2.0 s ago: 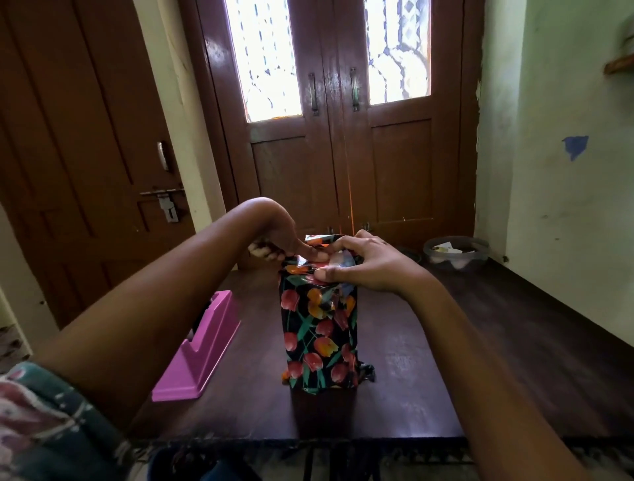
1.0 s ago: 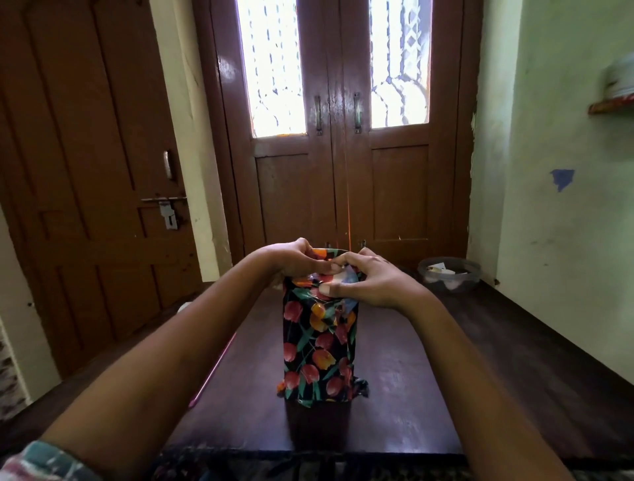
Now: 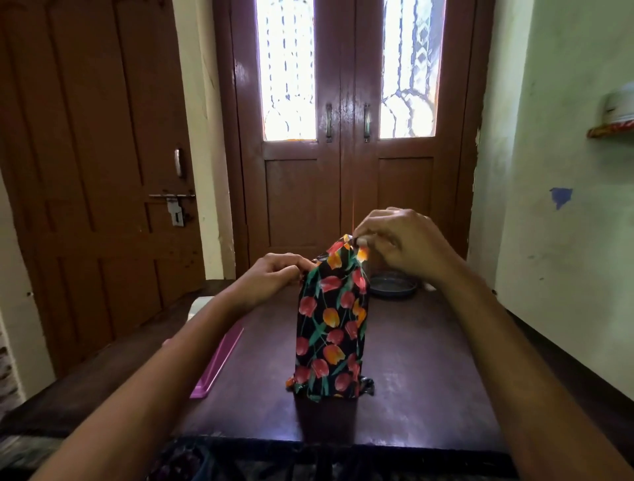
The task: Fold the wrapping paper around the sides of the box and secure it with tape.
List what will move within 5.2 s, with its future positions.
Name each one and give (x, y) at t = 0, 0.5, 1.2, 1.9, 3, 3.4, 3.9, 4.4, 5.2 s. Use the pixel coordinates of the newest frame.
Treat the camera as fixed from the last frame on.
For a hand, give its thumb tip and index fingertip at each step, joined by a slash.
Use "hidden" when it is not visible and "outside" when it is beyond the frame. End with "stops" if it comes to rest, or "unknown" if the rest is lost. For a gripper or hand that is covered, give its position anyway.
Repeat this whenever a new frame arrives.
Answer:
black tulip-print wrapping paper covering a box: (331, 322) (330, 321) (328, 320) (334, 320) (329, 313) (334, 306) (340, 312) (339, 313) (339, 318)
left hand: (298, 268)/(318, 277) (326, 275)/(330, 278) (309, 275)/(316, 279) (331, 245)/(325, 242) (345, 239)/(358, 215) (336, 219)/(342, 209) (317, 273)/(333, 258) (328, 265)/(336, 233) (348, 262)/(364, 247)
right hand: (358, 235)/(352, 238) (358, 206)/(346, 213) (357, 219)/(353, 228) (386, 211)/(385, 200) (334, 289)/(357, 248) (338, 286)/(366, 241) (346, 285)/(354, 245) (339, 294)/(334, 278) (339, 299)/(334, 280)

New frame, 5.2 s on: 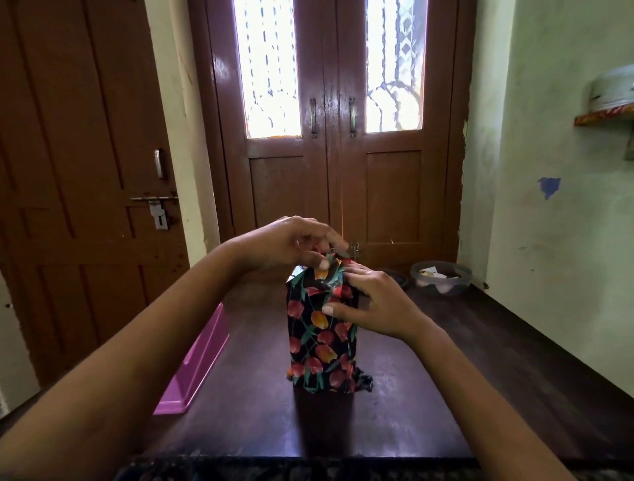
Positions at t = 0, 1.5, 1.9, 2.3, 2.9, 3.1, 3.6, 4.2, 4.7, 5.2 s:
left hand: (331, 263)/(348, 247) (333, 269)/(336, 260) (323, 281)/(332, 271) (327, 252)/(326, 243) (311, 263)/(313, 258) (311, 261)/(312, 263) (319, 234)/(322, 237) (325, 243)/(324, 237) (316, 232)/(318, 224) (305, 239)/(311, 234)
right hand: (321, 303)/(318, 283) (323, 295)/(320, 286) (321, 304)/(319, 266) (316, 306)/(313, 281) (312, 312)/(309, 277) (312, 312)/(307, 278) (310, 309)/(305, 282) (309, 299)/(309, 287) (313, 305)/(307, 280) (313, 303)/(307, 279)

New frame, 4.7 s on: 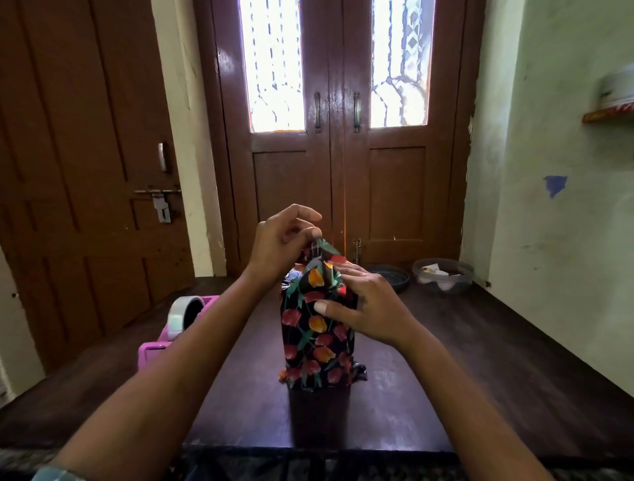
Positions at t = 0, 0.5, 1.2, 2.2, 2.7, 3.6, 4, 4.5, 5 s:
left hand: (317, 226)/(319, 218) (306, 233)/(312, 228) (298, 219)/(308, 207) (315, 247)/(304, 266) (311, 261)/(295, 256) (304, 266)/(292, 267) (288, 259)/(289, 268) (153, 321)/(146, 344) (162, 306)/(171, 331)
right hand: (312, 299)/(307, 274) (312, 297)/(307, 273) (314, 302)/(309, 269) (324, 263)/(311, 252) (322, 277)/(315, 253) (301, 269)/(308, 253) (294, 285)/(301, 254) stops

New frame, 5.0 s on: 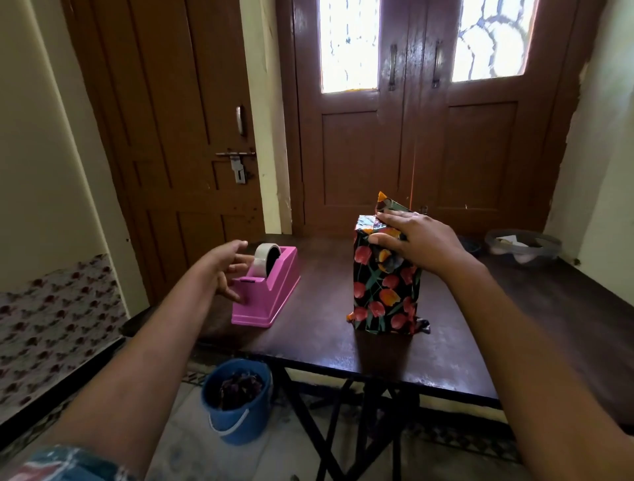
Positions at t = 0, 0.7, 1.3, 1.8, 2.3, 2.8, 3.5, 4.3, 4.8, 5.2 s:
piece of clear tape: hidden (248, 286) (235, 299) (383, 203) (384, 224) (380, 223) (381, 221) hidden hidden hidden
left hand: (251, 248)/(258, 269) (249, 292)/(246, 298) (235, 296)/(226, 301) (387, 197)/(375, 212) (388, 218)/(360, 219) (379, 213)/(357, 242) (369, 206)/(378, 201) (399, 207)/(399, 200) (382, 224)/(385, 213) (376, 228)/(371, 224)
right hand: (369, 231)/(375, 206) (372, 230)/(383, 206) (370, 234)/(384, 205) (366, 241)/(409, 177) (366, 240)/(409, 176) (366, 238)/(408, 179) (381, 216)/(403, 180) (401, 236)/(397, 219) (405, 202)/(403, 204) (388, 184)/(393, 193)

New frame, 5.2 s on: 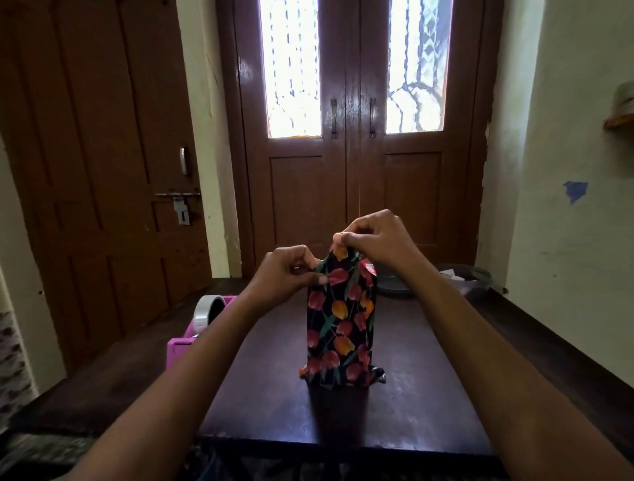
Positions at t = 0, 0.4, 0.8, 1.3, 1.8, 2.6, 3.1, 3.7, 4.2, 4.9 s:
left hand: (325, 277)/(319, 273) (329, 263)/(321, 261) (326, 256)/(326, 261) (344, 243)/(341, 231) (342, 239)/(341, 235) (340, 244)/(343, 238) (341, 243)/(347, 232) (346, 243)/(347, 239) (335, 238)/(336, 238) (342, 266)/(323, 266)
right hand: (333, 233)/(339, 243) (337, 217)/(340, 241) (343, 232)/(342, 231) (352, 222)/(350, 233) (355, 244)/(353, 246) (351, 244)/(346, 240) (350, 249)/(351, 248) (346, 253)/(344, 253) (330, 275)/(353, 248) (332, 281)/(358, 246)

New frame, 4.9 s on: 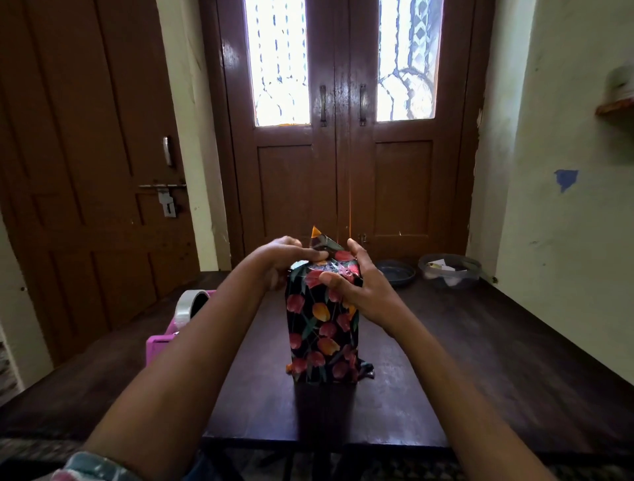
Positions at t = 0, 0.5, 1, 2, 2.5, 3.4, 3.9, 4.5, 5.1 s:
piece of clear tape: hidden hidden hidden hidden (169, 334) (197, 294) (328, 250) (327, 261) (320, 262)
left hand: (328, 259)/(309, 258) (332, 260)/(319, 271) (277, 264)/(284, 263) (171, 310)/(176, 332) (163, 336)/(159, 344) (194, 290)/(196, 309) (333, 245)/(318, 256) (329, 252)/(307, 250) (315, 254)/(294, 276)
right hand: (316, 274)/(345, 237) (313, 270)/(325, 236) (318, 265)/(326, 245) (315, 274)/(328, 256) (315, 271)/(330, 253) (315, 260)/(327, 258) (320, 270)/(330, 249) (314, 274)/(339, 237) (315, 273)/(343, 239)

